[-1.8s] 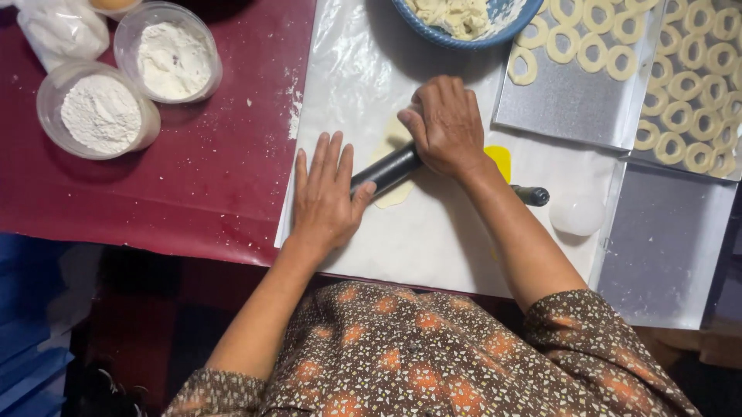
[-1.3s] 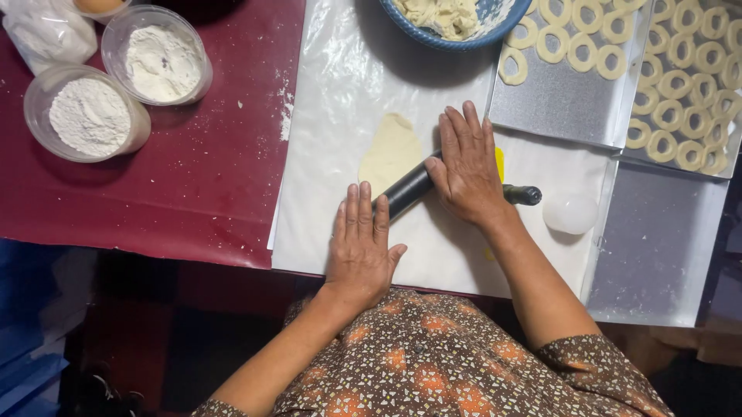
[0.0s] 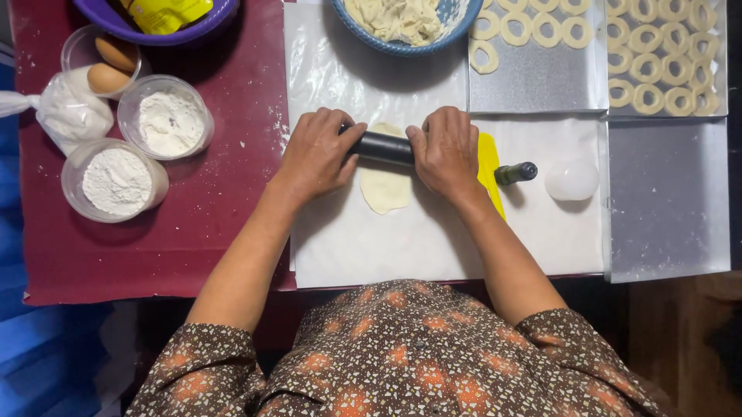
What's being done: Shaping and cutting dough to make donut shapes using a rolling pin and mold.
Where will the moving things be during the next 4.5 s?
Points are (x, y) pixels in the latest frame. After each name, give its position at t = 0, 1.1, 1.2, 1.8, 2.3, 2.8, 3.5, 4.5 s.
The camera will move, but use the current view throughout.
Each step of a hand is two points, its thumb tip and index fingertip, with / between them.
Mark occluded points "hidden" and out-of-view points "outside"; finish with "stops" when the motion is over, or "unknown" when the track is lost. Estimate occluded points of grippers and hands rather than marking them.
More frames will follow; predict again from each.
black rolling pin: (383, 147) (371, 237) (368, 243) (265, 166) (261, 163) (260, 161) (255, 164) (257, 167)
white plastic cup mold: (572, 181) (572, 181) (572, 181) (572, 181) (603, 182) (371, 175) stops
left hand: (351, 150)/(365, 121) (350, 251)/(352, 218) (348, 259)/(353, 223) (272, 213)/(242, 181) (277, 205)/(237, 165) (277, 199)/(237, 159) (283, 199)/(247, 161) (380, 222)/(336, 162)
right hand: (410, 134)/(425, 131) (418, 282)/(422, 258) (417, 287)/(417, 269) (571, 194)/(598, 174) (596, 192)/(655, 167) (389, 199)/(394, 149) (382, 194)/(382, 148) (396, 197)/(367, 157)

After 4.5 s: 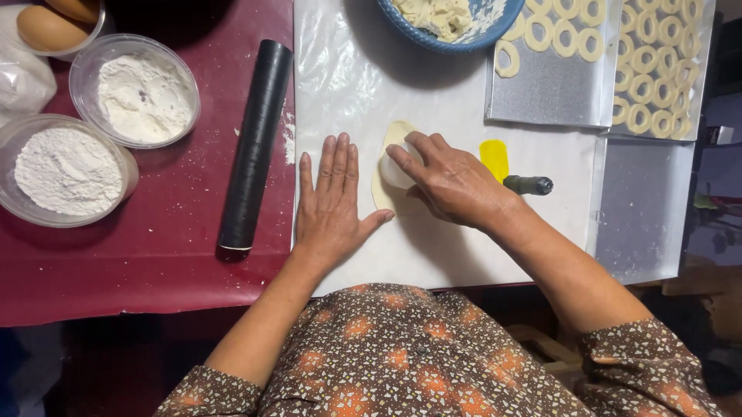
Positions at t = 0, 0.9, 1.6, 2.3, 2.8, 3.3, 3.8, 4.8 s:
white plastic cup mold: (399, 168) (399, 165) (404, 165) (408, 171) (471, 233) stops
small dark bottle: (529, 185) (529, 185) (529, 185) (529, 185) (529, 185) (529, 185) (525, 173) (417, 163)
right hand: (416, 192)/(391, 146) (404, 194)/(402, 141) (410, 192)/(402, 138) (426, 183)/(388, 163) (471, 258)/(466, 210) (546, 195)/(583, 167) (529, 178)/(545, 156) (420, 171)/(424, 146)

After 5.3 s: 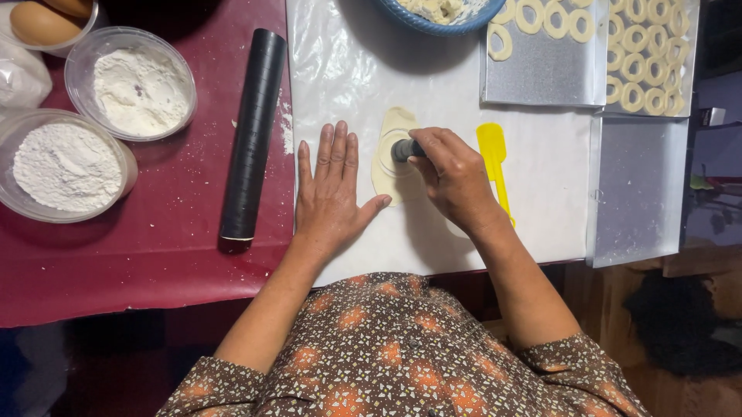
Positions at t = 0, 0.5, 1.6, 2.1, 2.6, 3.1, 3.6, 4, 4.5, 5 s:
small dark bottle: (408, 149) (408, 146) (409, 149) (529, 159) (547, 168) stops
flattened dough piece: (392, 158) (392, 158) (392, 158) (392, 158) (396, 155) (400, 166) (387, 193) (375, 187) stops
left hand: (389, 200)/(348, 133) (389, 199)/(348, 132) (388, 199)/(349, 131) (385, 193)/(349, 132) (390, 119)/(397, 97) (409, 138)/(411, 131) (365, 198)/(366, 173) (359, 189)/(367, 171) (358, 190)/(371, 160) (367, 190)/(373, 184)
right hand: (413, 158)/(413, 132) (408, 153)/(418, 132) (408, 156)/(413, 132) (529, 163)/(540, 140) (487, 142)/(491, 124) (430, 138)/(433, 130) (383, 237)/(388, 223) (403, 155)/(399, 148) (400, 150)/(403, 149) (396, 146)/(403, 146)

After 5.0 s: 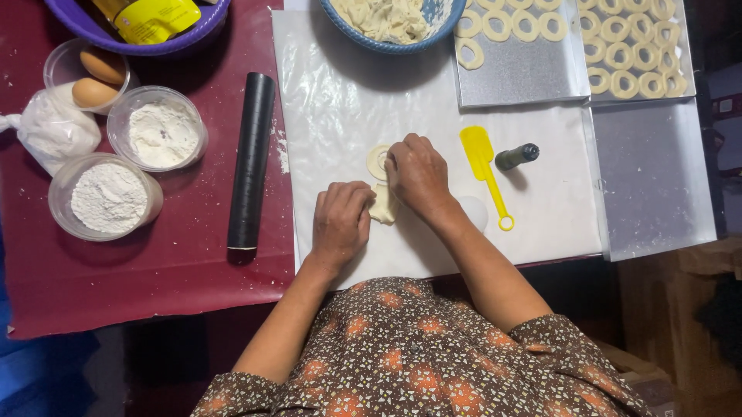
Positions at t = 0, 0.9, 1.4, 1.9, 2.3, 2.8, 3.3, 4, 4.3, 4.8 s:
white plastic cup mold: (473, 213) (473, 213) (473, 213) (494, 204) (501, 212) hidden hidden hidden (512, 194) (512, 194)
yellow plastic spatula: (486, 170) (486, 170) (486, 170) (486, 170) (487, 162) (477, 169) (470, 175) (459, 159) (440, 169) (445, 222)
flattened dough piece: (380, 205) (386, 202) (392, 205) (396, 202) (394, 208) hidden hidden (335, 186) stops
left hand: (367, 203)/(371, 197) (386, 218)/(374, 210) (374, 224)/(390, 191) (403, 219)/(397, 185) (394, 206)/(386, 206) (340, 193)/(351, 180) (347, 209)/(350, 188) (339, 197)/(359, 167) (348, 195)/(353, 178) (351, 200)/(354, 180)
right hand: (388, 162)/(394, 162) (390, 213)/(398, 205) (408, 221)/(405, 203) (485, 216)/(496, 184) (470, 196)/(483, 173) (484, 186)/(485, 164) (481, 185)/(481, 174) (467, 170)/(473, 162) (446, 184)/(449, 170) (453, 240)/(458, 223)

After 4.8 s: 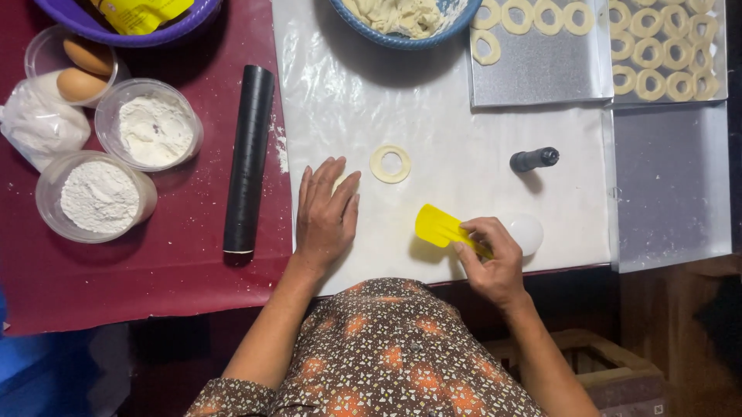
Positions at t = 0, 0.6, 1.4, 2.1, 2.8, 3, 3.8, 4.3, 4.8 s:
yellow plastic spatula: (452, 233) (442, 149) (427, 148) (430, 183) (443, 177) (433, 182) (410, 200) (389, 195) (391, 192)
right hand: (458, 243)/(465, 227) (455, 161)/(458, 141) (441, 161)/(442, 146) (446, 196)/(447, 182) (468, 197)/(463, 180) (457, 195)/(450, 185) (438, 217)/(430, 206) (419, 219)/(410, 201) (421, 218)/(411, 198)

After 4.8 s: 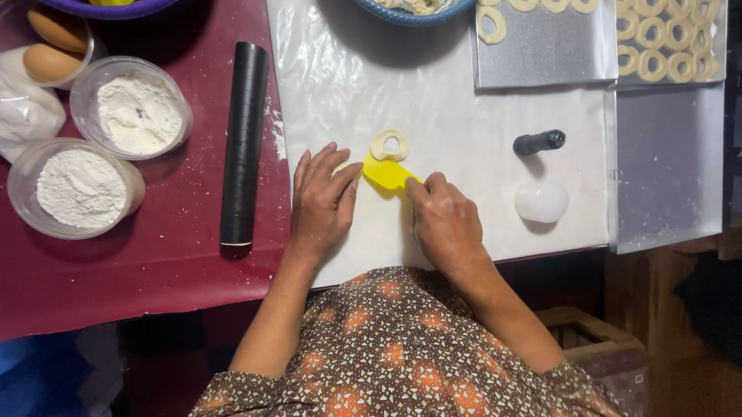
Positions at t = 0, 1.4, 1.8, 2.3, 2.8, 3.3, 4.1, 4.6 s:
yellow plastic spatula: (395, 177) (428, 136) (424, 148) (421, 136) (410, 153) (430, 153) (577, 102) (607, 39)
dough ring: (390, 146) (390, 146) (388, 147) (388, 145) (382, 153) (400, 147) (534, 93) (556, 31)
left hand: (353, 182)/(359, 166) (351, 183)/(359, 169) (351, 182)/(358, 169) (349, 180)/(358, 169) (348, 181)/(357, 166) (347, 181)/(353, 159) (507, 89)/(504, 95) (533, 28)/(522, 32)
right hand: (423, 204)/(414, 183) (446, 157)/(439, 146) (443, 168)/(433, 157) (440, 159)/(431, 146) (427, 172)/(419, 160) (445, 173)/(441, 156) (585, 129)/(589, 115) (614, 62)/(616, 54)

